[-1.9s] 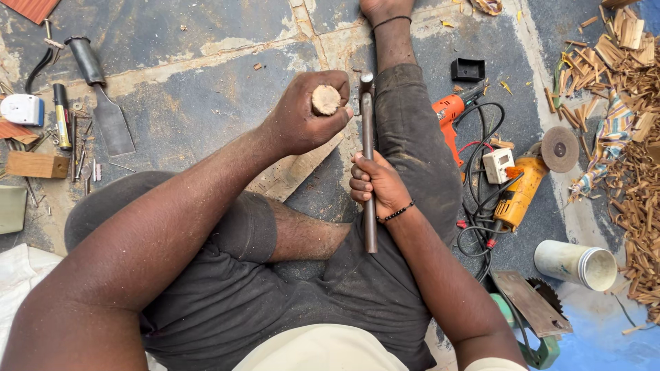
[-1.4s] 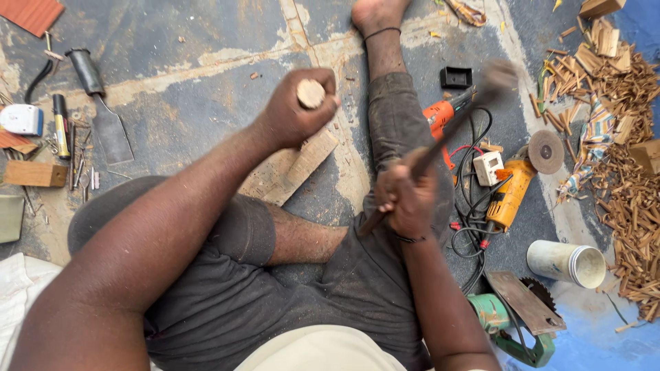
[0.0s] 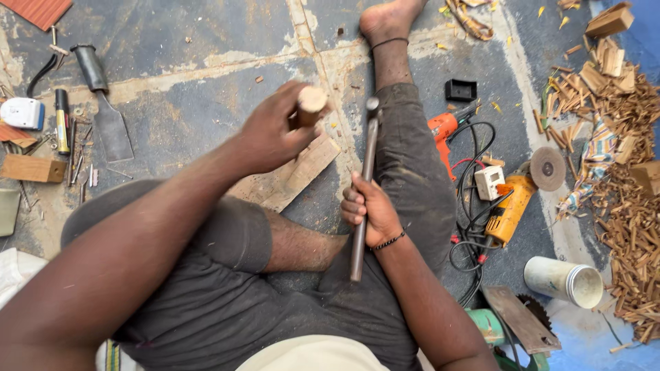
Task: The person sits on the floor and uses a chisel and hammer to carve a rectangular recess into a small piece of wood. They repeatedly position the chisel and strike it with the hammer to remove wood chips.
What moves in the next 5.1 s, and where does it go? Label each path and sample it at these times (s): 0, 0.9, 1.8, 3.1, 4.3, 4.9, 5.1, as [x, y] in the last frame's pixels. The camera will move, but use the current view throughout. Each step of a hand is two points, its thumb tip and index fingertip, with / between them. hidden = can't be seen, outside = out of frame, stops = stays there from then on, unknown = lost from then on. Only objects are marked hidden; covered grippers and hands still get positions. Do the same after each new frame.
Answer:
steel claw hammer: [366, 180] [291, 270] [296, 257] [297, 291] [299, 311] [304, 294] [326, 215]
wooden-handled chisel: [307, 115] [254, 186] [259, 184] [270, 186] [272, 182] [274, 179] [271, 174]
left hand: [320, 129]/[320, 101] [256, 223]/[270, 182] [252, 194]/[271, 188] [265, 192]/[279, 186] [265, 192]/[281, 183] [264, 188]/[285, 181] [274, 196]/[290, 181]
right hand: [355, 174]/[359, 182] [316, 286]/[322, 260] [321, 272]/[312, 237] [338, 291]/[317, 261] [340, 292]/[314, 270] [346, 283]/[319, 258] [352, 242]/[345, 205]

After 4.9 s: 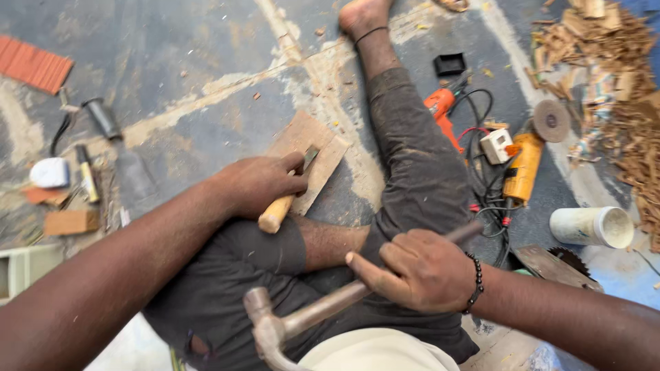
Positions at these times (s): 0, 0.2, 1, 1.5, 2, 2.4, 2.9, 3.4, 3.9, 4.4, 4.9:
steel claw hammer: [345, 296] [349, 216] [366, 208] [365, 207] [366, 206] [368, 208] [350, 209] [359, 203] stops
wooden-handled chisel: [289, 193] [285, 189] [295, 166] [253, 110] [304, 94] [309, 95] [291, 85] [281, 88] [282, 81] [323, 142] [294, 137]
left hand: [281, 204]/[299, 193] [292, 209]/[304, 191] [313, 184]/[312, 166] [278, 113]/[268, 113] [308, 138]/[308, 129] [306, 125]/[310, 120] [297, 109]/[299, 106] [286, 102]/[292, 105] [294, 122]/[295, 113] [322, 152]/[320, 137] [312, 150]/[315, 147]
right hand: [382, 278]/[352, 258] [378, 236]/[365, 203] [362, 202]/[351, 197] [360, 199]/[351, 194] [359, 200]/[350, 195] [359, 201]/[350, 197] [337, 219]/[352, 177] [289, 224]/[265, 196] [328, 132]/[347, 109] [322, 146]/[325, 130] [340, 132]/[341, 124]

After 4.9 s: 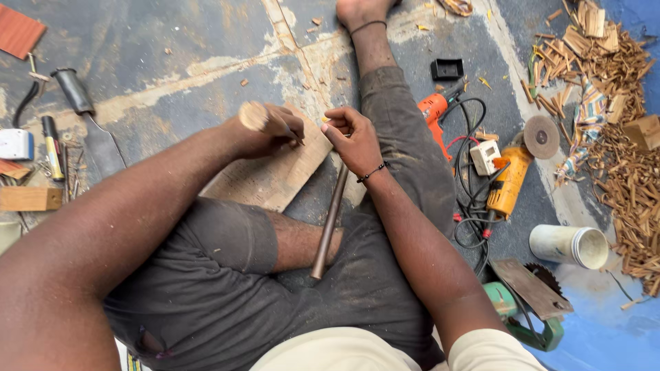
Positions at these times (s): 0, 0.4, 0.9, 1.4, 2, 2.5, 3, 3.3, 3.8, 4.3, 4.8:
steel claw hammer: [336, 201] [336, 201] [336, 201] [336, 201] [336, 201] [336, 201] [336, 201] [336, 201] [336, 201] [337, 198] [355, 170]
wooden-handled chisel: [276, 127] [283, 132] [284, 130] [312, 129] [305, 142] [309, 130] [302, 131] [311, 132] [298, 124] [305, 99] [318, 100]
left hand: [294, 142]/[298, 139] [294, 143]/[299, 140] [298, 142]/[304, 140] [303, 143]/[309, 140] [310, 148]/[314, 140] [304, 140]/[307, 140] [305, 141]/[306, 140] [310, 137]/[308, 135] [306, 130]/[307, 129] [298, 132]/[297, 132] [299, 135]/[295, 135]
right hand: [325, 127]/[328, 118] [324, 127]/[329, 111] [325, 126]/[326, 116] [326, 140]/[330, 107] [304, 151]/[308, 125] [357, 111]/[351, 105] [361, 107]/[351, 106] [355, 109]/[345, 110] [355, 113]/[345, 114] [321, 207]/[336, 184] [345, 170]/[359, 138]

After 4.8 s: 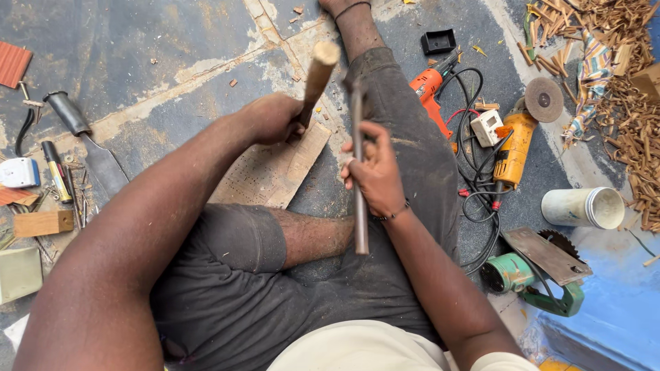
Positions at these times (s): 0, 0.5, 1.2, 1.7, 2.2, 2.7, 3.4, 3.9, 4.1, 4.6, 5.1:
steel claw hammer: [359, 160] [432, 81] [432, 67] [426, 68] [426, 62] [429, 63] [430, 24] [426, 45] [436, 37] [428, 36] [438, 36]
wooden-handled chisel: [313, 93] [320, 82] [329, 84] stops
right hand: [349, 161]/[359, 127] [422, 60]/[426, 35] [431, 67]/[431, 45] [431, 70]/[431, 51] [432, 68]/[424, 53] [431, 60]/[428, 44] [409, 24]/[431, 21] [413, 33]/[426, 22] [410, 32]/[429, 24] [408, 38]/[428, 29] [413, 33]/[429, 23]

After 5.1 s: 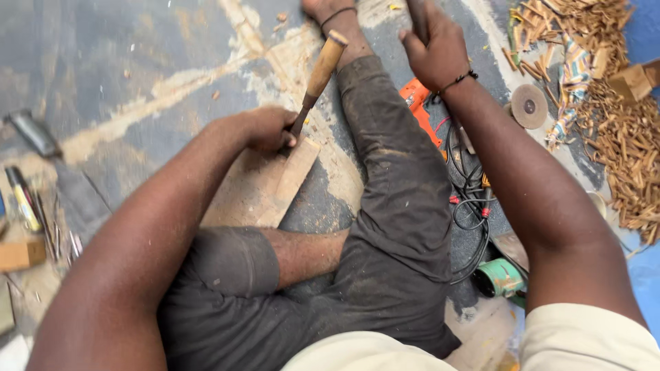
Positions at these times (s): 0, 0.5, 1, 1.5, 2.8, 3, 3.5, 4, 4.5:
steel claw hammer: [425, 41] [424, 44] [426, 46] [424, 48] [383, 161] [381, 162] [379, 163] [379, 164] [373, 188]
wooden-handled chisel: [312, 93] [312, 94] [307, 98] [312, 99] [256, 94] [219, 80] [289, 96] [251, 207] [249, 209]
left hand: [293, 146]/[290, 140] [291, 146]/[288, 140] [289, 150]/[286, 145] [290, 151]/[287, 145] [278, 151]/[275, 143] [239, 139]/[235, 129] [297, 137]/[296, 129] [278, 184]/[276, 174] [281, 186]/[275, 173]
right hand: [398, 38]/[414, 28] [400, 43]/[415, 30] [399, 43]/[414, 32] [401, 47]/[416, 29] [369, 131]/[370, 131] [366, 134]/[368, 134] [362, 133]/[363, 133] [362, 136]/[362, 136] [360, 206]/[357, 185]

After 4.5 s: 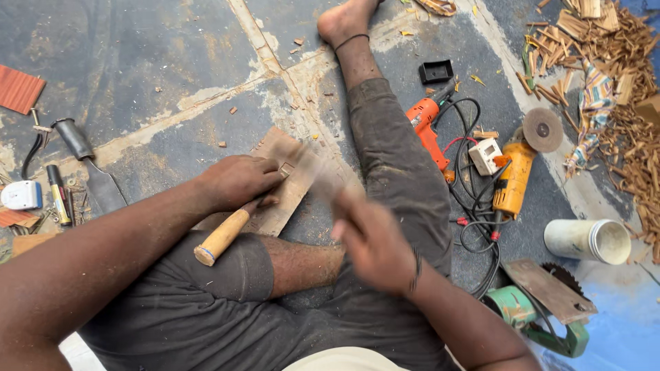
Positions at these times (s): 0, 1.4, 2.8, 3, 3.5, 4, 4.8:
steel claw hammer: [345, 206] [299, 274] [295, 279] [284, 307] [307, 277] [314, 265] [357, 229]
wooden-handled chisel: [241, 216] [239, 205] [236, 201] [240, 199] [241, 198] [242, 196] [250, 169]
left hand: [273, 197]/[270, 185] [267, 180]/[264, 170] [260, 175]/[265, 169] [260, 174]/[266, 169] [265, 172]/[275, 165] [267, 168]/[274, 164] [279, 121]/[275, 115]
right hand: [332, 223]/[331, 202] [292, 287]/[265, 260] [288, 297]/[260, 275] [289, 308]/[261, 286] [297, 285]/[275, 257] [293, 288]/[264, 265] [346, 202]/[337, 187]

